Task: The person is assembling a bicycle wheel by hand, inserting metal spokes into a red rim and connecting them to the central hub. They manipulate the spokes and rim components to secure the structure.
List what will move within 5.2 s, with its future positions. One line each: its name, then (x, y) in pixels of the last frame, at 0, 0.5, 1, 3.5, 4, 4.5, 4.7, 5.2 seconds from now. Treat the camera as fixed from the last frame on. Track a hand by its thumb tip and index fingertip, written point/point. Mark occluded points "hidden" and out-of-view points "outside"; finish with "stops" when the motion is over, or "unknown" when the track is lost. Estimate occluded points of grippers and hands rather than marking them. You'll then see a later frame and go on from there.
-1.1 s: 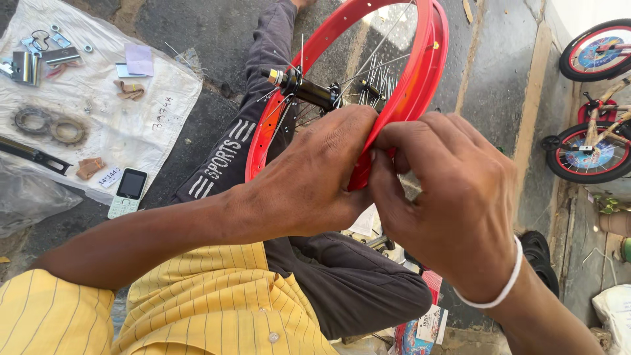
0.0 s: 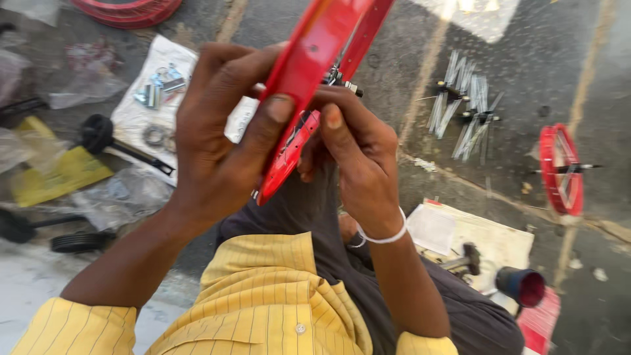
red bicycle wheel rim with hub and spokes: (320, 84) (328, 87) (339, 83) (295, 115) (287, 111) (341, 83) (358, 75) (342, 61)
small metal spoke nipple: hidden hidden hidden hidden hidden hidden (466, 122) (354, 127)
left hand: (288, 104)/(281, 56) (252, 107)/(255, 69) (269, 106)/(267, 59) (288, 219)/(268, 182) (284, 232)/(267, 201) (356, 179)/(333, 122) (382, 165)/(362, 116) (373, 148)/(365, 111)
right hand: (326, 115)/(304, 106) (282, 99)/(251, 107) (295, 102)/(260, 94) unknown

